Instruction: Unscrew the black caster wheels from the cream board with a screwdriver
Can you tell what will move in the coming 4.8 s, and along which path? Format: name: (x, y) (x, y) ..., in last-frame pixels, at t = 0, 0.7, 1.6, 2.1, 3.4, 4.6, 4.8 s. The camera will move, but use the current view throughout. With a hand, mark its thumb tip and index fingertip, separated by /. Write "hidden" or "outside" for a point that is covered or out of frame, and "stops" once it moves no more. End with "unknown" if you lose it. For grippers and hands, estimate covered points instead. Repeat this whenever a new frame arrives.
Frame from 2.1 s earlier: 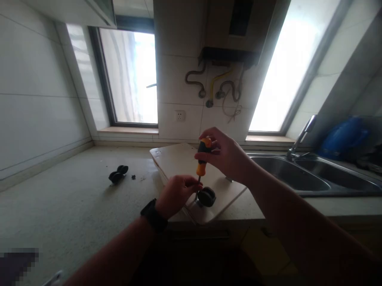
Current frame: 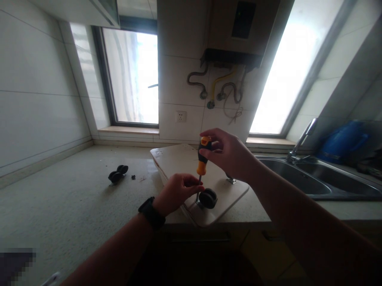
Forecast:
orange and black screwdriver: (203, 160) (202, 160) (202, 160) (201, 159) (200, 159) (215, 149) (216, 148)
small screw: (198, 202) (198, 202) (198, 202) (198, 202) (198, 202) (194, 189) (191, 188)
left hand: (206, 188)/(205, 186) (205, 188)/(199, 190) (204, 190)/(202, 190) (207, 189)/(196, 189) (207, 188)/(196, 188) (197, 193)/(196, 188) (196, 193)/(195, 186)
right hand: (200, 151)/(199, 137) (201, 152)/(196, 137) (195, 152)/(195, 138) (194, 154)/(195, 136) (195, 152)/(197, 134) (215, 139)/(223, 124) (219, 136)/(228, 122)

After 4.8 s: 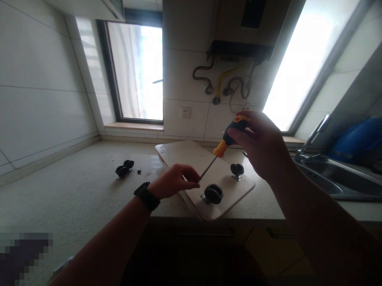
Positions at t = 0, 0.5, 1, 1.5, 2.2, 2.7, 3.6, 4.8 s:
orange and black screwdriver: (224, 143) (247, 149) (251, 155) (252, 156) (225, 171) (238, 171) (228, 167) (230, 167)
small screw: (198, 183) hidden hidden hidden (138, 174) stops
left hand: (202, 188)/(201, 181) (140, 169)/(141, 168) (138, 172)/(137, 172) (139, 170)/(138, 169) (207, 186)/(205, 191) (208, 194)/(212, 184) (212, 191)/(217, 189) (215, 195)/(219, 194)
right hand: (228, 130)/(238, 116) (258, 135)/(269, 126) (261, 141)/(268, 133) (264, 143)/(269, 139) (224, 170)/(228, 148) (239, 167)/(245, 144) (224, 162)/(230, 143) (219, 156)/(245, 147)

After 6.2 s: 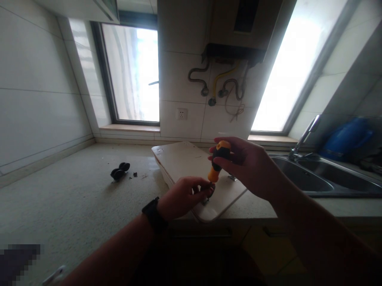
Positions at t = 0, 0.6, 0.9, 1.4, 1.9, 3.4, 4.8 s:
right hand: (214, 159)/(214, 142) (214, 156)/(212, 139) (210, 158)/(214, 147) (217, 164)/(212, 144) (214, 155)/(216, 139) (206, 159)/(210, 139) (214, 154)/(214, 144)

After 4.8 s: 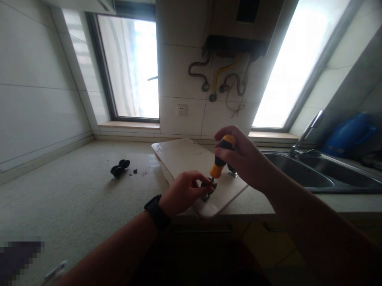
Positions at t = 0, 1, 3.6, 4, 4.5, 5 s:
orange and black screwdriver: (220, 161) (217, 158) hidden (261, 191) (262, 186) (255, 181)
cream board with casters: (196, 169) (196, 169) (196, 169) (205, 170) (211, 173) (209, 173)
left hand: (215, 190)/(212, 186) (217, 187)/(208, 184) (200, 179)/(202, 169) (204, 196)/(211, 176) (223, 219)/(207, 178) (213, 218)/(199, 175)
right hand: (215, 150)/(216, 140) (218, 151)/(221, 129) unknown

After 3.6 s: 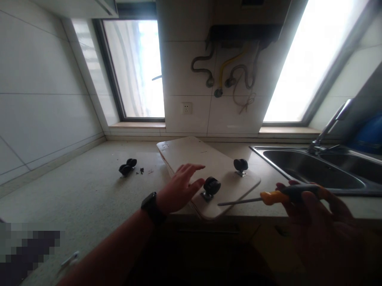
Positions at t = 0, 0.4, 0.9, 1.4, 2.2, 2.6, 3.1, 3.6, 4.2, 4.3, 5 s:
orange and black screwdriver: hidden (269, 192) (271, 187) (262, 182) (258, 165) (226, 159) (214, 158) (214, 157) (215, 161) (214, 160) (212, 157)
cream board with casters: (204, 170) (208, 170) (213, 172) (210, 172) (205, 172) stops
left hand: (201, 179)/(204, 168) (206, 196)/(214, 175) (226, 221)/(209, 177) (215, 220)/(201, 174) (203, 211)/(194, 178) (195, 190)/(199, 175) (206, 184)/(209, 181) (208, 184)/(215, 181) (208, 185)/(216, 184) (208, 185)/(217, 183) (210, 184)/(208, 183)

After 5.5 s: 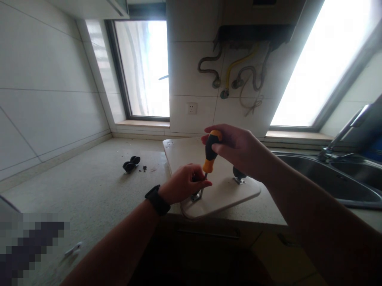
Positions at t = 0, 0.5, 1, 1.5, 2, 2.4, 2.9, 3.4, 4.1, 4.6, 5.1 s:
left hand: (214, 185)/(201, 182) (212, 184)/(208, 179) (209, 181)/(209, 179) (213, 180)/(203, 180) (211, 182)/(214, 181) (214, 182)/(207, 181) (218, 184)/(201, 182) (210, 185)/(211, 183) (216, 183)/(203, 182) (212, 184)/(209, 185) (219, 186)/(201, 183)
right hand: (207, 146)/(203, 133) (210, 154)/(202, 131) (203, 151)/(203, 131) (201, 149)/(203, 133) (205, 149)/(204, 134) (210, 149)/(206, 130) (209, 150)/(206, 132) (210, 154)/(208, 133) (205, 148)/(208, 133) (207, 149)/(204, 130) (202, 146)/(212, 129)

